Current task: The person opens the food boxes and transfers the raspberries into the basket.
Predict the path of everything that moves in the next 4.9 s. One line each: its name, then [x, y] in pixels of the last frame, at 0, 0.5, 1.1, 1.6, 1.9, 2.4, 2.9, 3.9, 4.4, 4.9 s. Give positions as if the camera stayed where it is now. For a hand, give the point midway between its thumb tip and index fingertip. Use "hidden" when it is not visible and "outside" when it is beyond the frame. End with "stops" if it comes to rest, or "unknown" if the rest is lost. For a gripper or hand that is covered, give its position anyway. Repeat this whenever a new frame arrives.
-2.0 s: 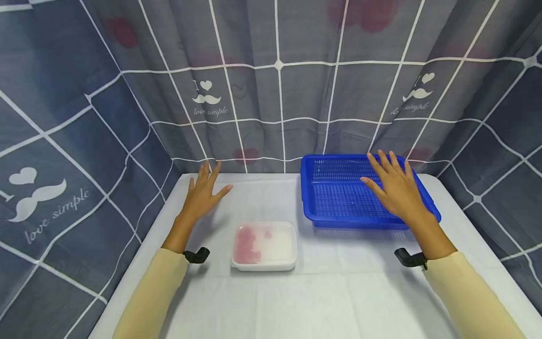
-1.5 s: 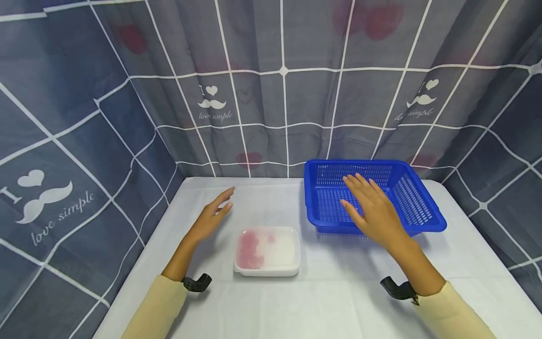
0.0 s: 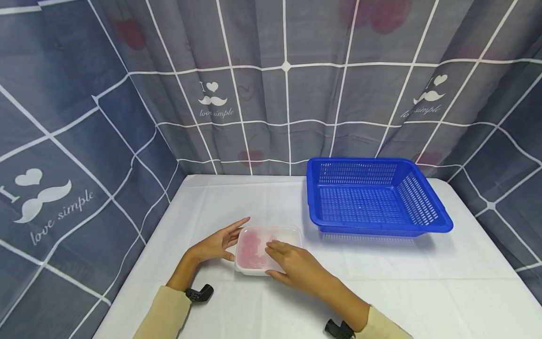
translucent plastic lid: [268, 248] [268, 248] [269, 247] [268, 249] [269, 248] [269, 247] [269, 239] [280, 208] [295, 202] [317, 211]
left hand: [240, 241] [241, 250] [244, 253] [245, 255] [245, 255] [246, 256] [246, 256] [246, 254] [246, 255] [243, 249]
right hand: [264, 264] [253, 269] [252, 266] [249, 266] [252, 261] [253, 262] [249, 251] [275, 201] [308, 189] [340, 200]

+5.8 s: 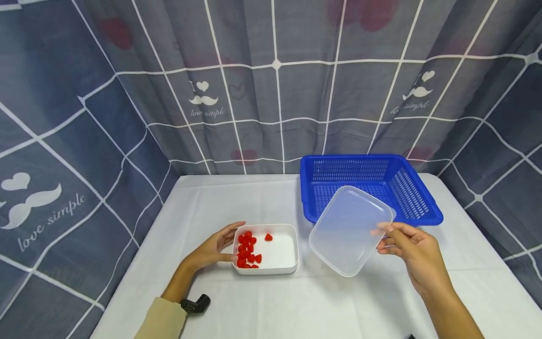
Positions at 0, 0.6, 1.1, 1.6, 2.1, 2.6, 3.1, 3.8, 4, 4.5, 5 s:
translucent plastic lid: [351, 231] [371, 252] [376, 263] [382, 270] [376, 264] [372, 261] stops
right hand: [382, 229] [408, 254] [414, 270] [418, 281] [409, 278] [413, 272] [405, 262] [353, 244] [340, 241] [313, 239] [286, 241]

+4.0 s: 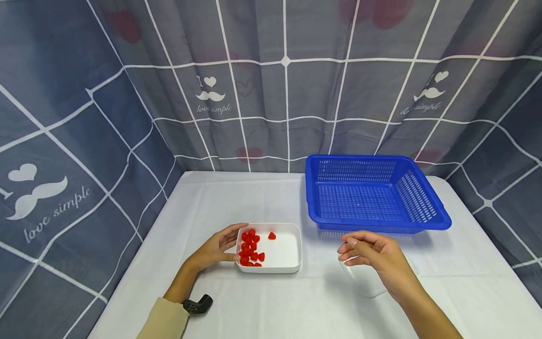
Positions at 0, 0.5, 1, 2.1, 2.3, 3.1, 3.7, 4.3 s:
right hand: [346, 243] [318, 239] [291, 240] [262, 254] [258, 256] [260, 257] [262, 262] [262, 251]

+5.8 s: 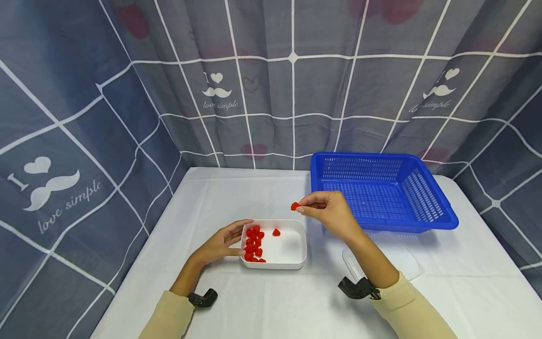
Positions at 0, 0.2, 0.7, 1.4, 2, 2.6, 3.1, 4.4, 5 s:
red raspberry: [295, 206] [300, 202] [322, 184] [327, 178] [333, 176] [332, 168] [334, 170] [346, 192] [346, 192]
right hand: [296, 210] [302, 206] [323, 187] [330, 179] [335, 176] [334, 169] [337, 170] [348, 181] [350, 160]

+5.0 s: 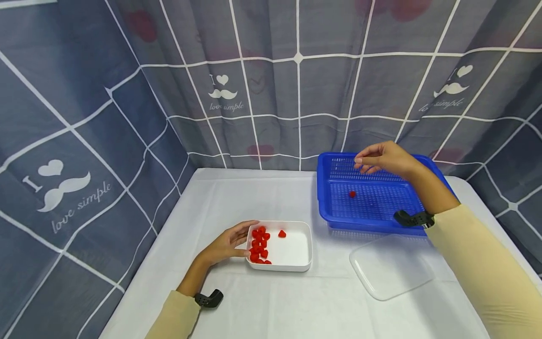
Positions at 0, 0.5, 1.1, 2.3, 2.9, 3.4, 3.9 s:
right hand: [357, 161] [353, 171] [331, 210] [284, 238] [271, 246] [264, 249] [256, 252]

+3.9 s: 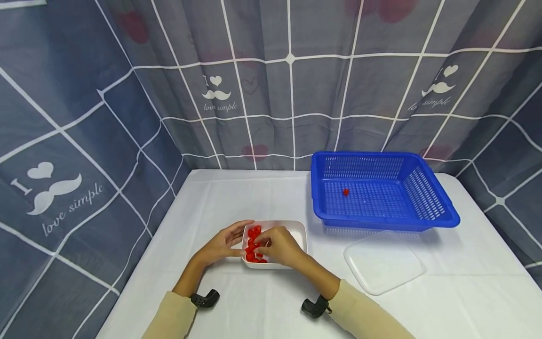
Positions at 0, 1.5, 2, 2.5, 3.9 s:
red raspberry: [257, 248] [255, 246] [258, 237] [264, 226] [319, 199]
right hand: [252, 251] [252, 252] [256, 244] [262, 232] [319, 204]

